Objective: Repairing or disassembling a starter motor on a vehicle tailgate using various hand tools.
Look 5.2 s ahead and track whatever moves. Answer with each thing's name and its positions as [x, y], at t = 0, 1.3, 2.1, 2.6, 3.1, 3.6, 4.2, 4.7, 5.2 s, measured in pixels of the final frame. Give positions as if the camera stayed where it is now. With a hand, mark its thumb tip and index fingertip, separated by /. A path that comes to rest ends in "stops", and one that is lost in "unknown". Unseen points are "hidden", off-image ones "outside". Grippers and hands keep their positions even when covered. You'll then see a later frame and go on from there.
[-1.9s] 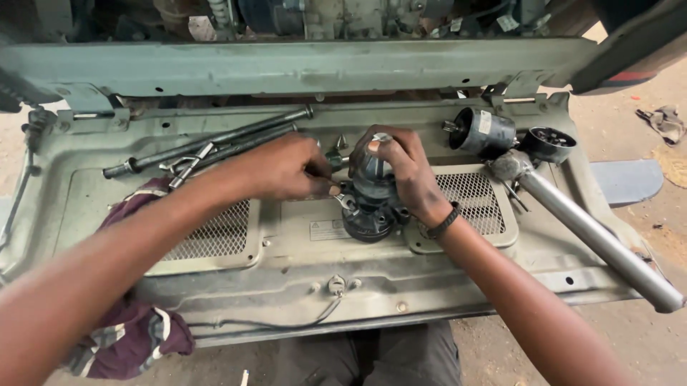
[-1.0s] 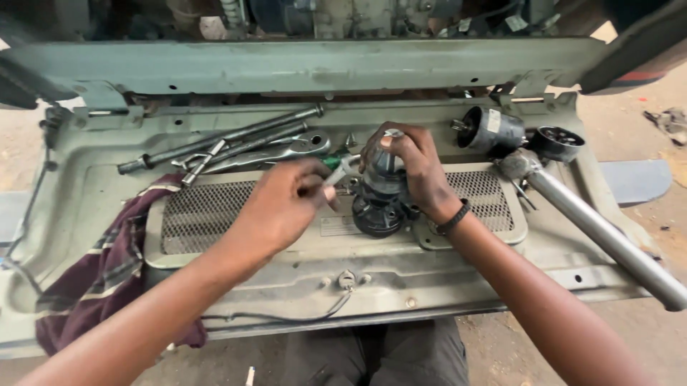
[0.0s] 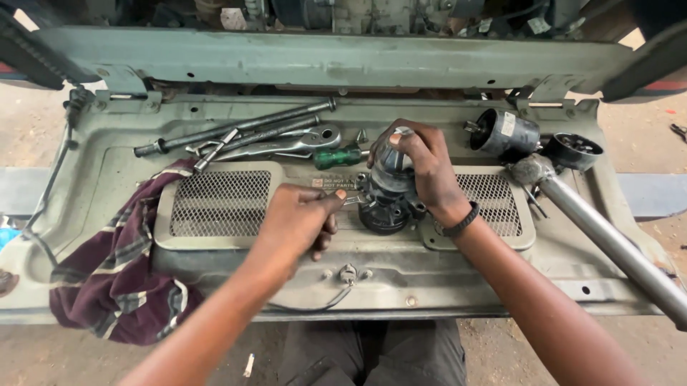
small silver open-end wrench: [339, 202] [330, 215] [349, 192] [349, 180] [344, 183] [353, 213] [353, 207] [354, 201] [353, 193]
black and grey starter motor housing: [388, 189] [388, 199] [388, 192] [384, 193] [388, 194] [392, 195] [403, 189] [396, 193] [391, 193]
left hand: [339, 195]/[334, 217] [325, 223]/[330, 236] [349, 190]/[347, 180] [359, 184]/[359, 166] [349, 198]/[358, 172] [348, 220]/[347, 194] [387, 222]/[383, 216] [343, 202]/[347, 189] [347, 199]/[355, 189]
right hand: [398, 137]/[381, 153] [396, 152]/[380, 163] [400, 144]/[388, 140] [395, 147]/[391, 137] [397, 149]/[382, 147] [399, 147]/[381, 162] [406, 141]/[401, 153] stops

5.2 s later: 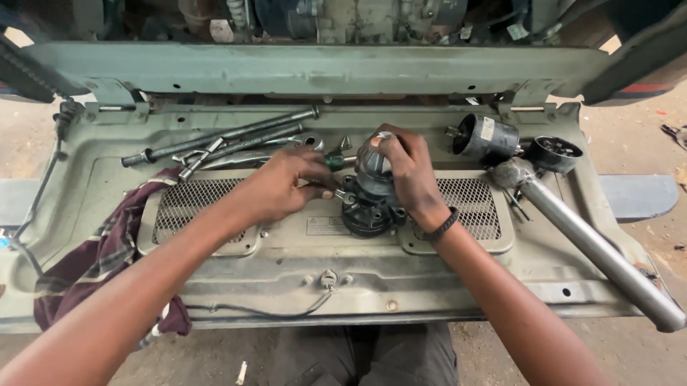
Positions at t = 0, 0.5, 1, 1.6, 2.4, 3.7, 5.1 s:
small silver open-end wrench: [334, 191] [341, 188] [332, 203] [326, 217] [329, 219] [337, 180] [323, 167]
left hand: [327, 196]/[335, 187] [313, 179]/[334, 176] [330, 202]/[327, 204] [340, 202]/[337, 210] [344, 189]/[341, 209] [334, 179]/[342, 175] [324, 154]/[323, 149]
right hand: [379, 141]/[380, 152] [378, 142]/[378, 148] [378, 143]/[383, 154] [384, 141]/[381, 152] [388, 138]/[386, 145] [378, 146]/[377, 141] [377, 141]/[368, 144]

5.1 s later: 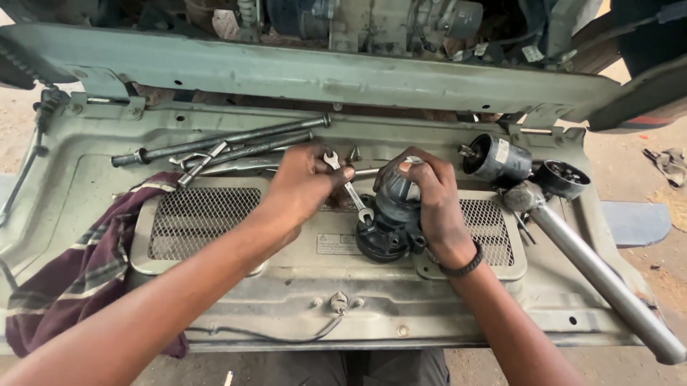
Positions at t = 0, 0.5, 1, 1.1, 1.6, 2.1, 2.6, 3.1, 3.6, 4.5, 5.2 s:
small silver open-end wrench: [349, 188] [349, 193] [347, 188] [345, 197] [338, 206] [341, 223] [337, 245] [334, 254] [332, 220] [328, 228] [327, 244]
black and grey starter motor housing: [391, 214] [390, 214] [388, 213] [391, 216] [391, 215] [389, 216] [390, 217] [388, 228] [389, 236] [386, 231] [390, 229]
left hand: [352, 174]/[350, 167] [353, 178]/[350, 174] [349, 174]/[345, 156] [345, 184]/[333, 186] [339, 201]/[312, 205] [342, 222]/[311, 231] [352, 230]/[351, 253] [323, 268]/[311, 258] [338, 219]/[336, 216] [331, 226]/[334, 223] [348, 234]/[350, 234]
right hand: [411, 166]/[397, 166] [411, 166]/[393, 178] [414, 165]/[409, 158] [409, 168]/[393, 179] [409, 169]/[392, 181] [409, 168]/[392, 181] [409, 168]/[396, 183] [397, 171]/[382, 191] [402, 178]/[383, 197] [395, 174]/[379, 193] [399, 172]/[384, 192]

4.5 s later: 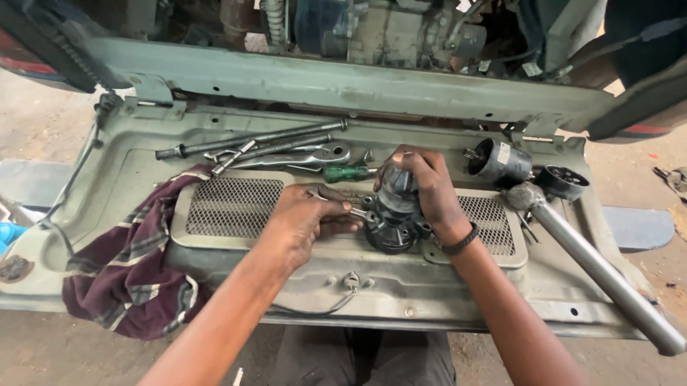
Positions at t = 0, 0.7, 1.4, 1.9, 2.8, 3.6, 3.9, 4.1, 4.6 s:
small silver open-end wrench: [342, 206] [342, 221] [351, 228] [369, 203] [372, 195] [381, 209] [387, 212] [386, 214] hidden
left hand: [345, 204]/[348, 201] [360, 213]/[361, 213] [362, 213]/[360, 212] [366, 204]/[369, 199] [360, 199]/[364, 187] [373, 197]/[371, 192] [383, 200]/[382, 193] [372, 199]/[374, 194] [358, 207]/[354, 205]
right hand: [401, 157]/[387, 175] [404, 155]/[391, 174] [403, 154]/[392, 169] [402, 153]/[392, 168] [402, 153]/[397, 167] [407, 156]/[395, 163] [414, 156]/[399, 163] [415, 156]/[397, 159] [410, 154]/[401, 164]

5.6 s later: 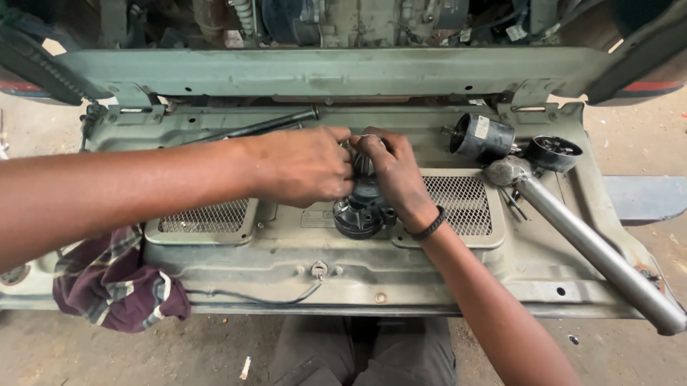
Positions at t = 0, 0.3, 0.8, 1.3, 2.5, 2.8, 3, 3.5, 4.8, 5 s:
left hand: [326, 189]/[322, 189] [324, 190]/[321, 190] [326, 197]/[320, 193] [329, 205]/[322, 206] [333, 207]/[320, 206] [332, 215]/[318, 210] [334, 213]/[323, 208] [324, 206]/[316, 196] [342, 183]/[337, 194] [322, 188]/[317, 194]

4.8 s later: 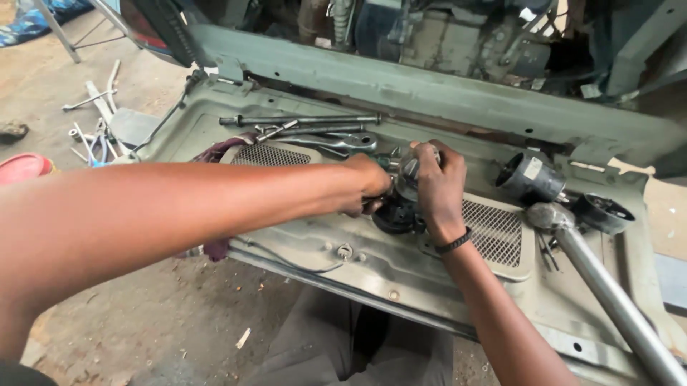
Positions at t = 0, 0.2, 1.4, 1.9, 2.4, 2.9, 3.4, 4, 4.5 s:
small silver open-end wrench: hidden [369, 187] hidden hidden [353, 190] hidden hidden hidden hidden
black and grey starter motor housing: [404, 195] [400, 195] [396, 195] [396, 197] [392, 219] [388, 242] [305, 214] hidden hidden
blue-handled pliers: [101, 139] [101, 139] [101, 139] [101, 139] [101, 139] [101, 139] [101, 139] [101, 139] outside
left hand: [389, 184]/[382, 192] [371, 182]/[364, 186] [358, 190]/[359, 189] [353, 200]/[362, 195] [331, 192]/[332, 183] [273, 198]/[273, 179] [102, 177]/[99, 181] [79, 218]/[39, 194] outside
right hand: [423, 144]/[416, 146] [420, 147]/[406, 155] [412, 147]/[407, 159] [414, 147]/[405, 156] [404, 173]/[401, 188] [389, 209]/[395, 211] [303, 182]/[305, 186] unknown

